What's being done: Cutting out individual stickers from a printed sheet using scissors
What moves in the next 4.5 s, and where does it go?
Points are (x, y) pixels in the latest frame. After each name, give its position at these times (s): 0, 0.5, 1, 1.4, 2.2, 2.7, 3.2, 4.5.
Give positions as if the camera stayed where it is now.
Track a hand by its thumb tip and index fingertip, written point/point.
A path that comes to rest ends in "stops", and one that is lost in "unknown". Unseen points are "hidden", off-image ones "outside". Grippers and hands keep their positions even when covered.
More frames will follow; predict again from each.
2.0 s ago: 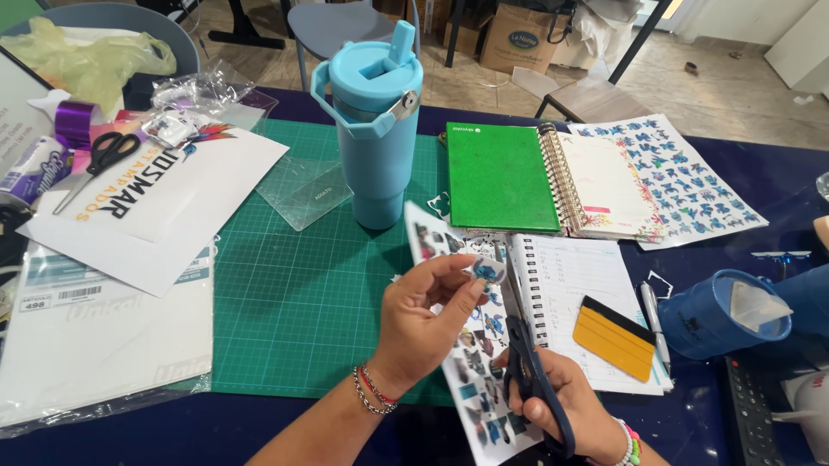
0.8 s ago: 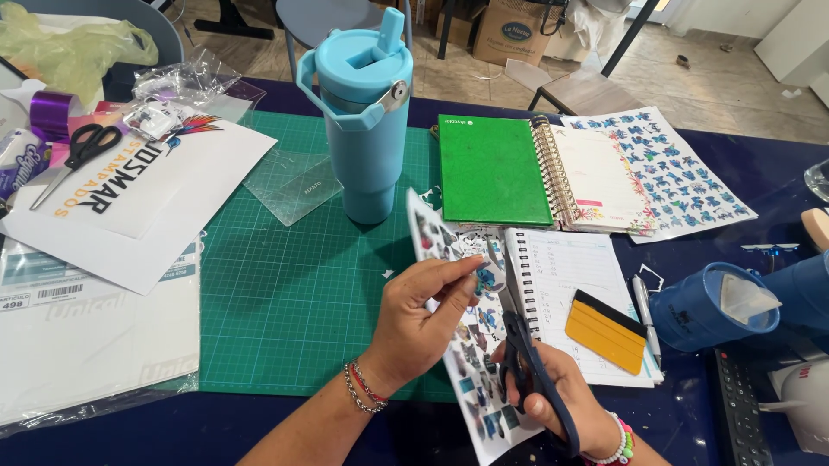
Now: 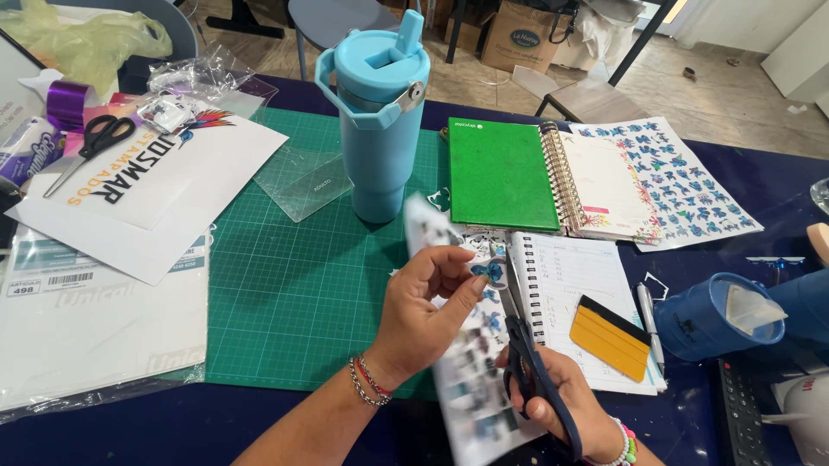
large navy-handled scissors: (519, 338) (512, 340) (507, 342) (503, 344) (502, 344) (510, 341) stops
left hand: (480, 285)/(471, 260) (472, 276)/(477, 252) (471, 279)/(481, 247) (467, 280)/(481, 249) (466, 281)/(478, 249) (478, 285)/(471, 271) (488, 295)/(474, 288) (494, 302)/(477, 295)
right hand: (531, 403)/(498, 365) (526, 403)/(494, 370) (524, 410)/(490, 376) (521, 412)/(491, 379) (518, 411)/(490, 378) (533, 412)/(487, 369) (528, 411)/(480, 360) (524, 400)/(488, 366)

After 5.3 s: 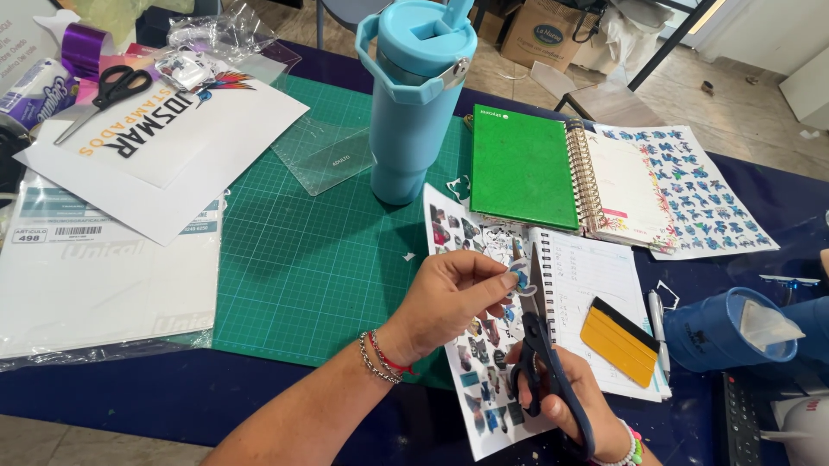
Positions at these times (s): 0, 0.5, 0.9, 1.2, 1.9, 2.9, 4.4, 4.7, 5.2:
left hand: (514, 282)/(510, 284) (513, 280)/(508, 287) (518, 285)/(511, 295) (518, 286)/(511, 293) (503, 268)/(500, 274) (510, 273)/(498, 275) (515, 281)/(505, 284) stops

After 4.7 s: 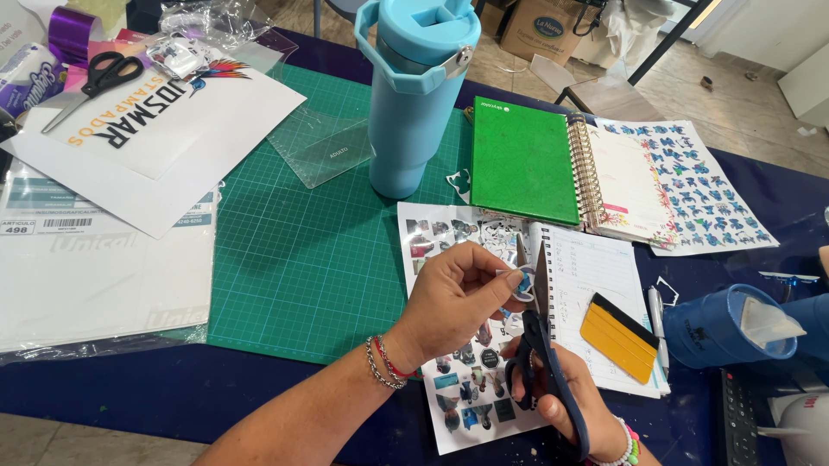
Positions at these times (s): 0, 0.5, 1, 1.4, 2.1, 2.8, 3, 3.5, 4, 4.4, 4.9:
small blue cartoon sticker: (522, 282) (517, 280) (521, 279) (516, 277) (521, 289) (528, 295) (523, 296) (533, 299) stops
left hand: (517, 279)/(507, 280) (514, 276)/(506, 276) (516, 279)/(507, 280) (512, 274)/(508, 271) (518, 284)/(513, 287) (518, 288)/(513, 288) (523, 283)/(512, 289) (524, 295)/(517, 298) stops

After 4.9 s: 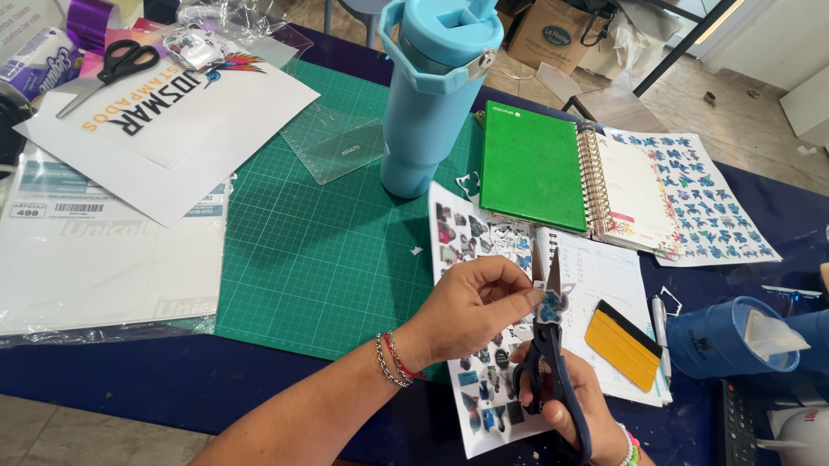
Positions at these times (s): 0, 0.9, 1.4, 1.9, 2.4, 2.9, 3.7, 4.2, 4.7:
small blue cartoon sticker: (549, 304) (543, 292) (537, 287) (523, 282) (514, 276) (505, 266) (514, 260) (520, 280) (513, 281)
left hand: (539, 298)/(528, 303) (541, 296)/(530, 299) (533, 285)/(528, 290) (520, 276)/(517, 281) (514, 268)/(508, 272) (510, 260)/(504, 262) (518, 269)/(516, 269) (524, 290)/(515, 295) (517, 288)/(512, 288)
right hand: (550, 403)/(523, 364) (549, 400)/(519, 362) (551, 402)/(520, 364) (547, 402)/(518, 365) (544, 402)/(516, 367) (543, 401)/(515, 369) (543, 400)/(516, 365) (572, 407)/(522, 365) (578, 411)/(531, 380)

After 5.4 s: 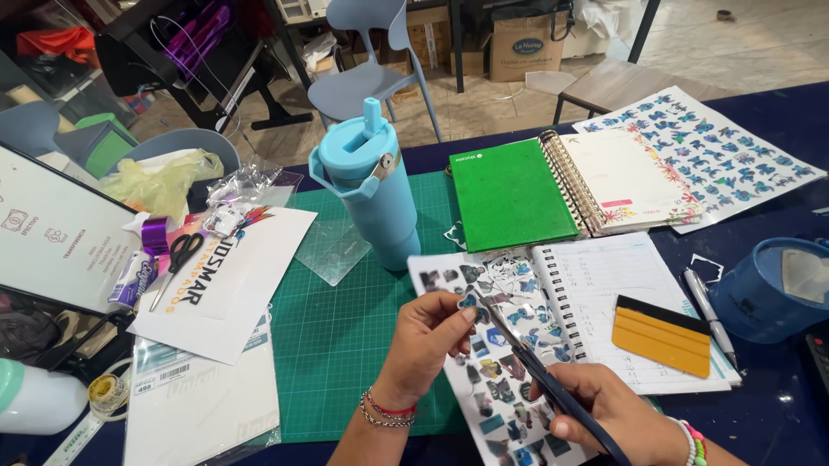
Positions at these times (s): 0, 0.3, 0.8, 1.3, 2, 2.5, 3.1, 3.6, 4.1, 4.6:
small blue cartoon sticker: (473, 306) (472, 304) (467, 303) (466, 301) (491, 327) (488, 326) (489, 328) (490, 321) stops
left hand: (472, 314)/(471, 314) (471, 311)/(467, 313) (467, 309)/(463, 313) (463, 302)/(458, 305) (489, 320)/(483, 328) (488, 321)/(479, 332) (489, 326)/(478, 335) (489, 323)/(480, 332) (494, 331)/(483, 342) (496, 333)/(482, 346)
right hand: (556, 424)/(532, 405) (554, 420)/(532, 404) (554, 424)/(536, 407) (554, 425)/(538, 411) (562, 430)/(526, 405) (555, 427)/(530, 405) (553, 429)/(525, 401) (550, 423)/(524, 396) (547, 418)/(527, 391) (551, 414)/(536, 387)

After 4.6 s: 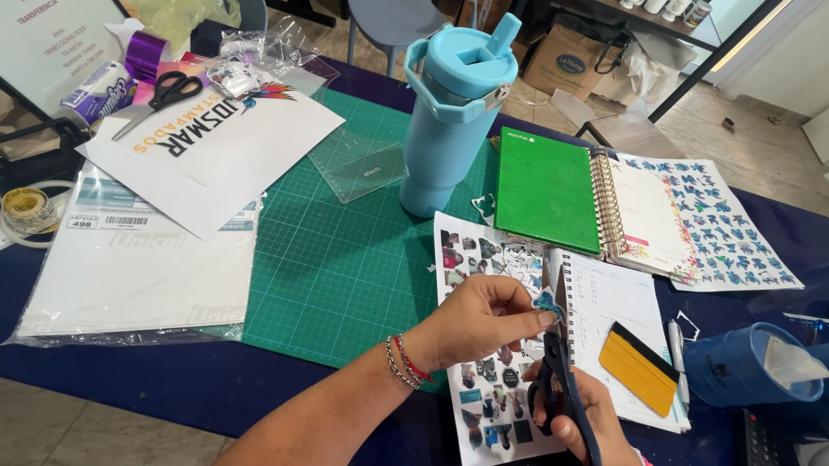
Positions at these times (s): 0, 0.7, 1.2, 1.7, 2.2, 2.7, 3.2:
small blue cartoon sticker: (547, 304) (547, 302) (550, 305) (551, 308) (547, 301) (539, 298) (517, 299)
left hand: (551, 320)/(527, 327) (546, 314)/(528, 320) (547, 316)/(529, 323) (547, 319)/(534, 323) (538, 308)/(528, 313) (529, 302)/(522, 307) (510, 300)/(499, 302)
right hand: (557, 413)/(532, 381) (562, 419)/(533, 383) (572, 418)/(534, 388) (584, 416)/(539, 385) (580, 417)/(543, 389) (583, 421)/(543, 391) (579, 426)/(543, 401)

